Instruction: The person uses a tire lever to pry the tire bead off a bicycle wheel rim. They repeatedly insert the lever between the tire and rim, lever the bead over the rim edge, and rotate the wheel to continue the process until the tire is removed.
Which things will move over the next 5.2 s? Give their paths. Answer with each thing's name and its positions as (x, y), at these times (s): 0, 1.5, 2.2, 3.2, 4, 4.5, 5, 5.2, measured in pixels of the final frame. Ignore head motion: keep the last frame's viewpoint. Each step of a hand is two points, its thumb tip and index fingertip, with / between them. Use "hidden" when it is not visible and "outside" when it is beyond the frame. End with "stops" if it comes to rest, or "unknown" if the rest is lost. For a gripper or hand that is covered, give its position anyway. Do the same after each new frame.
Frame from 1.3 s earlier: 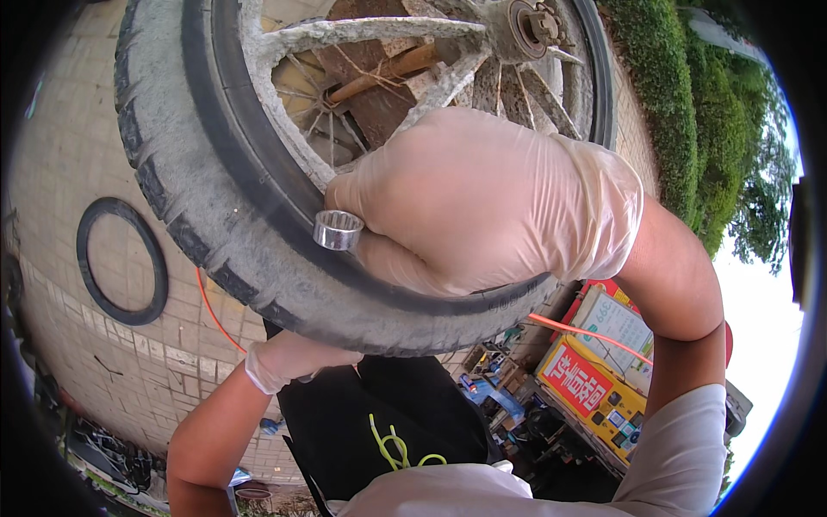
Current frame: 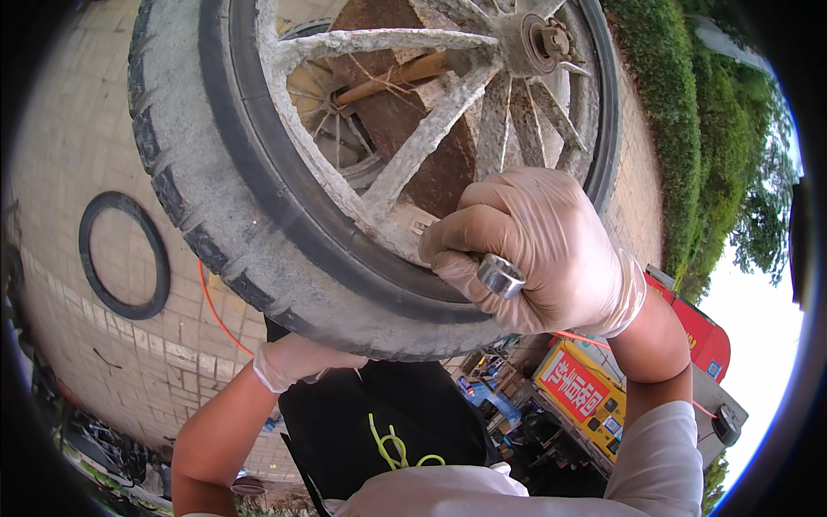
silver combination wrench: (483, 265) (512, 251) (442, 261) (501, 238) (511, 235) (407, 185) (496, 242) (514, 249)
right hand: (439, 254)/(442, 246) (535, 284)/(516, 261) (438, 258)/(435, 240) (561, 249)/(519, 230) (528, 251)/(525, 235) (397, 194)/(418, 196) (513, 266)/(501, 244) (572, 275)/(539, 249)

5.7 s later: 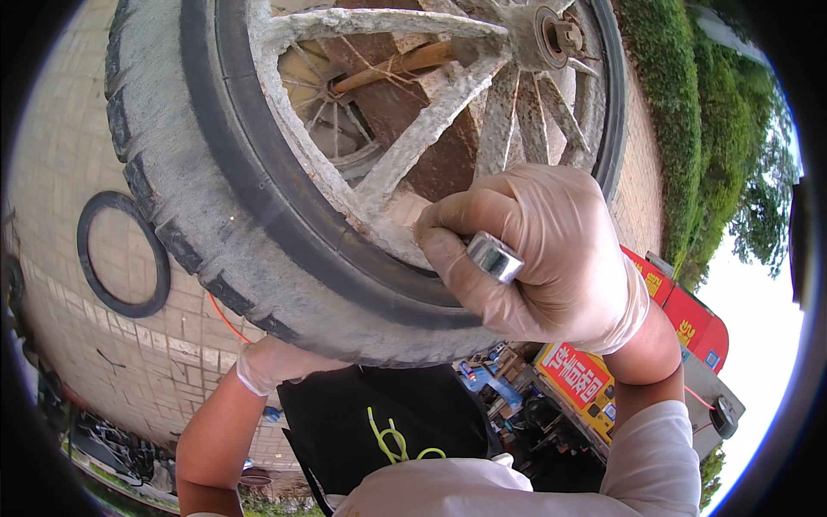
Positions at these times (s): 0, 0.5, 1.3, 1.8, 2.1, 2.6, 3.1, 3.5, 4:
silver combination wrench: (481, 251) (506, 251) (540, 250) (554, 213) (501, 187) (345, 221) (540, 264) (480, 277) (518, 254)
right hand: (466, 247)/(454, 237) (535, 265)/(530, 253) (562, 293)/(544, 257) (554, 214)/(532, 223) (479, 199)/(470, 217) (388, 233)/(391, 225) (570, 300)/(543, 273) (459, 275)/(458, 260) (525, 277)/(515, 249)

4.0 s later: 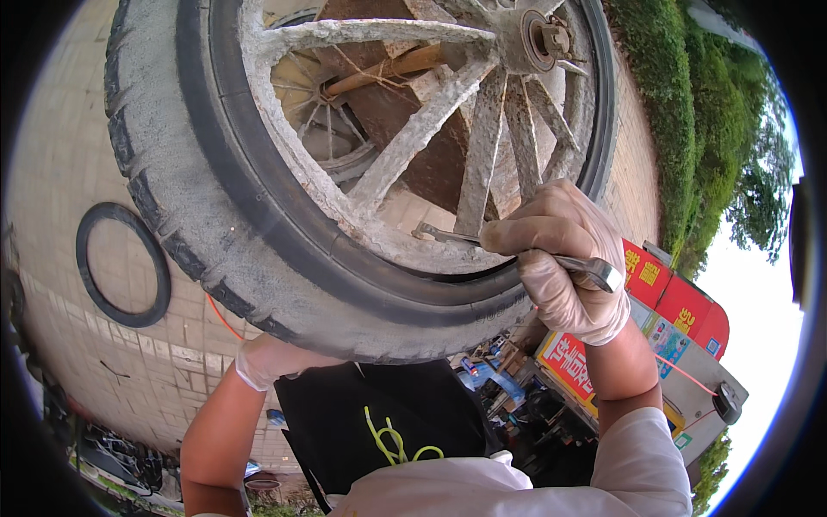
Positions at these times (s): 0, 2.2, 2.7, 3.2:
silver combination wrench: (510, 249) (486, 269) (492, 256) (503, 270)
right hand: (518, 271)/(508, 244) (497, 314)/(484, 279) (445, 250)/(435, 236) (525, 306)/(509, 271)

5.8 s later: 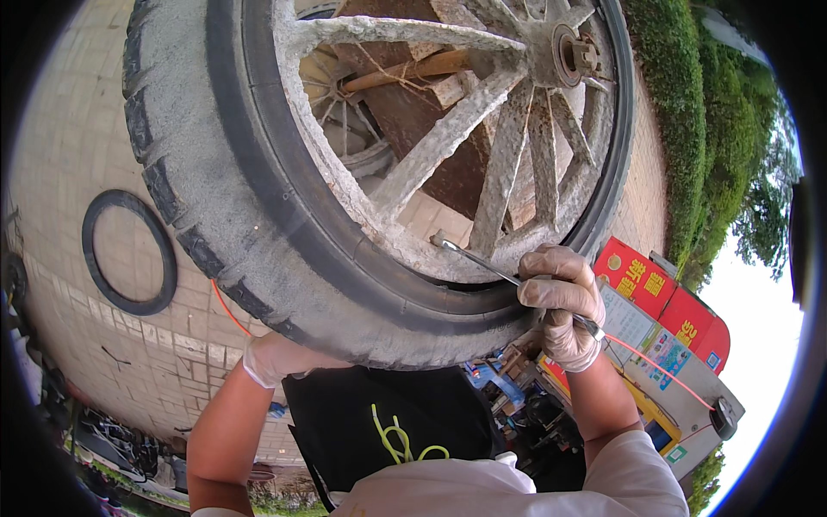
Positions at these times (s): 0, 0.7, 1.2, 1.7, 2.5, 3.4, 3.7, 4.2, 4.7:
silver combination wrench: (512, 279) (436, 307) (531, 252) (482, 297) (488, 293) (401, 207) (490, 278) (519, 227) (483, 284)
right hand: (547, 327)/(525, 293) (425, 291)/(429, 276) (491, 251)/(480, 244) (470, 344)/(470, 314) (472, 347)/(476, 321) (409, 237)/(417, 217) (508, 336)/(498, 312) (461, 219)/(458, 217) (477, 330)/(475, 304)

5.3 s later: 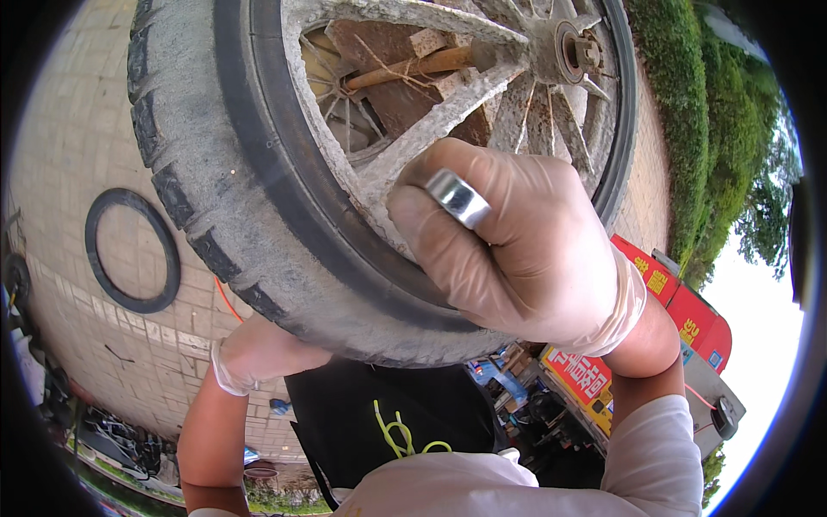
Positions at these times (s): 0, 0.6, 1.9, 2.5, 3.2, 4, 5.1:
silver combination wrench: (455, 202) (498, 275) (507, 277) (338, 117) (533, 263) (523, 267) (493, 295)
left hand: (345, 347)/(357, 301) (338, 357)/(353, 318) (338, 355)/(355, 317) (340, 347)/(352, 306) stops
right hand: (404, 208)/(413, 204) (537, 326)/(519, 304) (553, 329)/(529, 300) (343, 148)/(378, 152) (582, 301)/(545, 272) (471, 274)/(470, 251) (460, 293)/(453, 280)

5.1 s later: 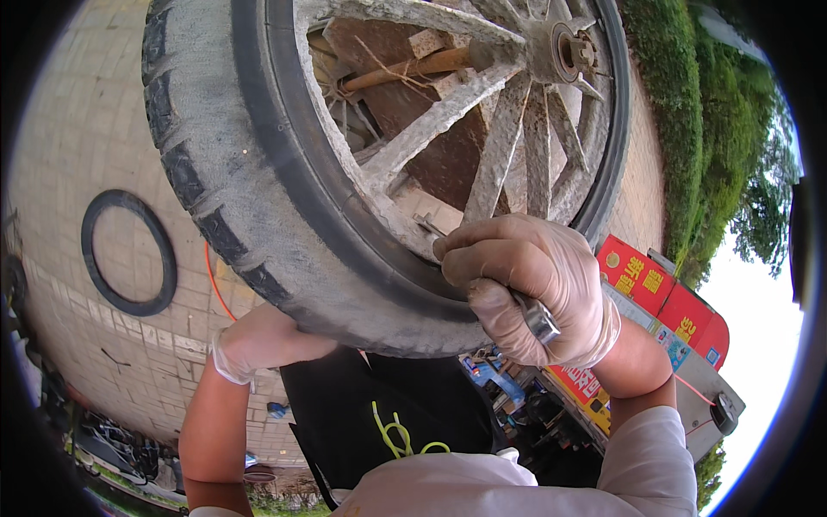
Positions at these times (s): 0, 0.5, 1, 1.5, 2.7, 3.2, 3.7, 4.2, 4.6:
silver combination wrench: (498, 284) (536, 243) (361, 101) (497, 268) (361, 117) (496, 264) (483, 171) (348, 101) (528, 254)
left hand: (334, 348)/(348, 304) (332, 347)/(343, 307) (336, 343)/(346, 303) (333, 350)/(343, 304) (325, 351)/(331, 309) (331, 353)/(340, 310) (323, 348)/(331, 304) (326, 346)/(336, 300) (326, 347)/(339, 304)
right hand: (465, 282)/(457, 270) (586, 282)/(547, 259) (348, 123)/(384, 149) (547, 333)/(521, 304) (355, 136)/(375, 154) (529, 317)/(512, 291) (464, 137)/(468, 160) (361, 157)/(396, 161) (585, 301)/(547, 271)

